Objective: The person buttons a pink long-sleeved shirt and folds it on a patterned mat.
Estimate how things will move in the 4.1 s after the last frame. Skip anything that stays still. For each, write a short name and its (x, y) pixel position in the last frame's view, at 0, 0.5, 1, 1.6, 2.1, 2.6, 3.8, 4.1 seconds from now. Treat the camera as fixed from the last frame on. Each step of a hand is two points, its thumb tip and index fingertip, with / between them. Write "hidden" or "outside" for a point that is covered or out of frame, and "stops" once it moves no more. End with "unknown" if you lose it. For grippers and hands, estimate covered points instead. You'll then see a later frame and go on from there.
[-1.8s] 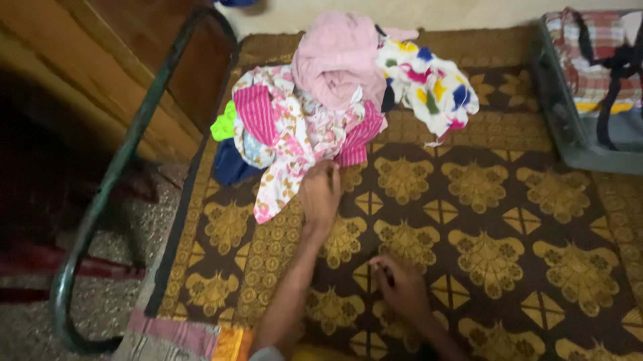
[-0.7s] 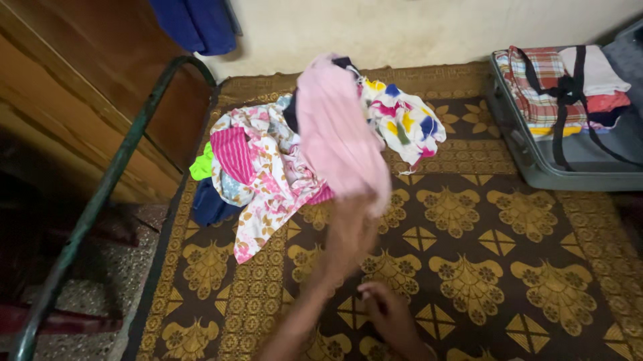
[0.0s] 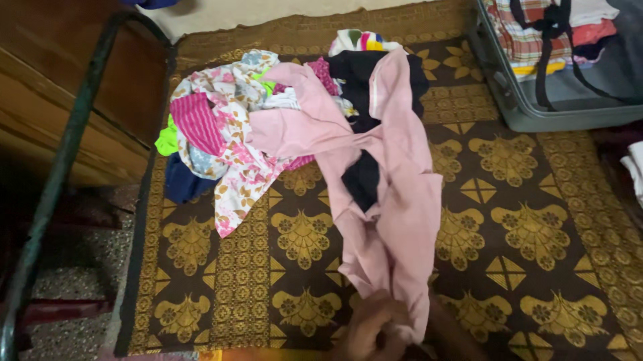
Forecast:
pink long-sleeved shirt: (392, 196) (355, 226) (380, 264) (408, 290) (386, 278) (390, 275) (401, 264) (405, 271)
black garment: (360, 95) (380, 122) (380, 122) (389, 136) (340, 89) (341, 121) stops
left hand: (404, 328)/(402, 325) outside (345, 248)/(319, 233) (382, 329)/(383, 320) (376, 351)/(380, 335) (382, 352)/(384, 329) (305, 278)/(297, 259) (318, 290)/(307, 289)
right hand: (378, 248)/(377, 242) (400, 224)/(412, 206) (447, 315)/(444, 277) (405, 210)/(443, 150) (369, 60)/(380, 42) (364, 134)/(359, 122) (479, 273)/(484, 256) (466, 282)/(467, 268)

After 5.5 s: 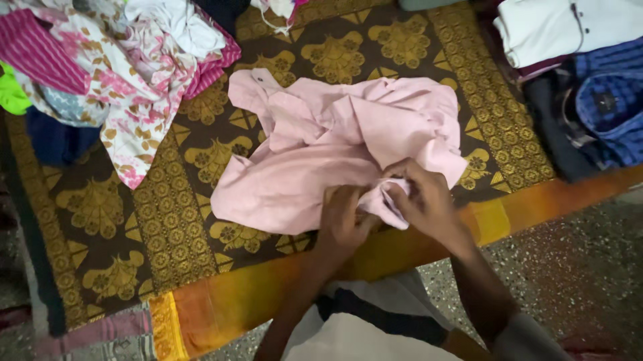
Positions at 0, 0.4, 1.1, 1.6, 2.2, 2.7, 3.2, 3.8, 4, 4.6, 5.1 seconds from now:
pink long-sleeved shirt: (342, 150) (344, 156) (376, 165) (405, 295) (333, 154) (319, 156) (313, 169) (315, 157) (306, 150) (300, 142) (316, 133)
left hand: (379, 210)/(367, 188) (324, 195)/(332, 189) (248, 216)/(247, 198) outside/(185, 355) (207, 55)/(174, 33) (216, 180)/(181, 173) (207, 210)/(187, 214) (218, 202)/(205, 191) (274, 196)/(259, 171) (251, 195)/(252, 185) (217, 114)/(208, 95)
right hand: (387, 186)/(388, 177) (379, 199)/(378, 167) (527, 125)/(522, 109) (618, 128)/(632, 111) outside (400, 105)/(415, 74) (401, 128)/(408, 121) (425, 113)/(425, 108) (401, 131)/(400, 125) (331, 181)/(331, 158) (347, 171)/(345, 169)

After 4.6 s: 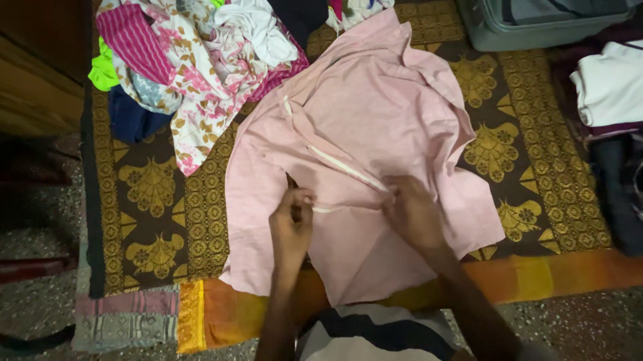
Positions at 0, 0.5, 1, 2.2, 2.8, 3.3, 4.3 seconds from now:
pink long-sleeved shirt: (362, 160) (377, 154) (377, 151) (411, 149) (375, 160) (365, 155) (372, 156)
left hand: (306, 203)/(310, 193) (286, 120)/(283, 103) (289, 68)/(289, 62) (467, 161)/(468, 153) (336, 170)/(337, 164) (322, 172)/(325, 168) (337, 176)/(328, 164)
right hand: (383, 203)/(388, 181) (402, 197)/(400, 194) (453, 228)/(454, 207) (509, 204)/(512, 198) (427, 210)/(421, 194) (522, 148)/(526, 148) (535, 144)/(548, 134)

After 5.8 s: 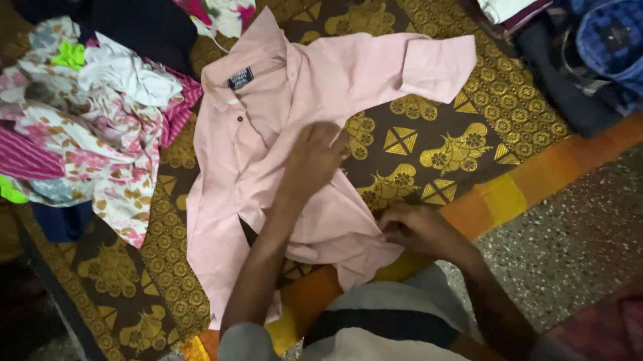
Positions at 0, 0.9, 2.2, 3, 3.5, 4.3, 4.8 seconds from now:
pink long-sleeved shirt: (286, 165) (295, 169) (313, 165) (307, 148) (313, 136) (317, 165) (302, 169)
left hand: (341, 150)/(343, 139) (309, 108)/(316, 105) (362, 113)/(363, 105) (399, 101)/(407, 83) (484, 115)/(493, 93) (281, 135)/(269, 116) (199, 113)/(187, 121)
right hand: (386, 240)/(386, 229) (320, 241)/(314, 231) (430, 96)/(446, 54) (611, 86)/(554, 61) (563, 97)/(560, 66) outside (277, 49)/(278, 21)

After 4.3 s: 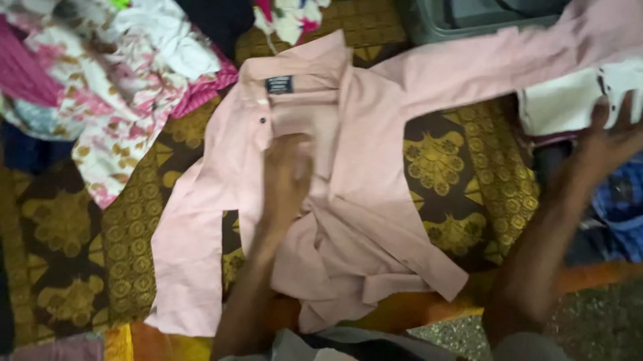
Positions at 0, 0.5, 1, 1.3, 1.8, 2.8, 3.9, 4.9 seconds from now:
pink long-sleeved shirt: (327, 191) (319, 189) (320, 185) (318, 188) (322, 194) (314, 157) (331, 163) (329, 165)
left hand: (315, 156)/(312, 135) (237, 101)/(222, 104) (209, 93)/(205, 90) (237, 123)/(229, 123) (261, 145)/(262, 143) (191, 43)/(187, 37) (135, 286)/(132, 285) (211, 245)/(210, 236)
right hand: (604, 108)/(617, 101) (336, 72)/(347, 48) (347, 65)/(338, 50) (340, 95)/(347, 82) (322, 109)/(320, 112) outside (276, 251)/(268, 247) (311, 253)/(309, 245)

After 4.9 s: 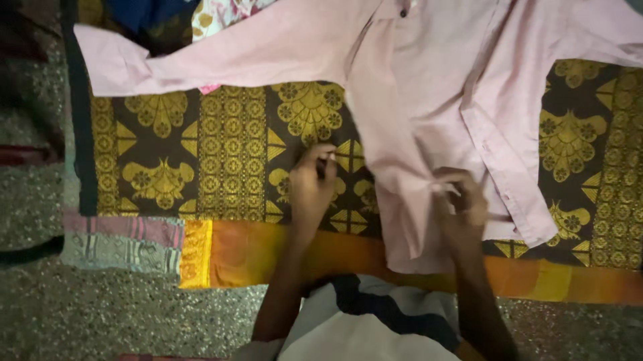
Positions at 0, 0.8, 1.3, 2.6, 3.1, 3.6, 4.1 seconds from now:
pink long-sleeved shirt: (447, 105) (438, 88) (438, 88) (450, 112) (442, 119) (446, 136) (431, 153)
bunch of floral, striped and white clothes: (221, 15) outside outside (238, 74) stops
left hand: (330, 156)/(332, 147) outside outside (417, 221)/(406, 202) (390, 237)/(386, 225) (369, 121)/(367, 130) (333, 117)/(326, 114)
right hand: (438, 190)/(439, 181) outside outside (446, 223)/(466, 204) (497, 248)/(509, 228) (510, 283)/(523, 252) (384, 334)/(358, 309)

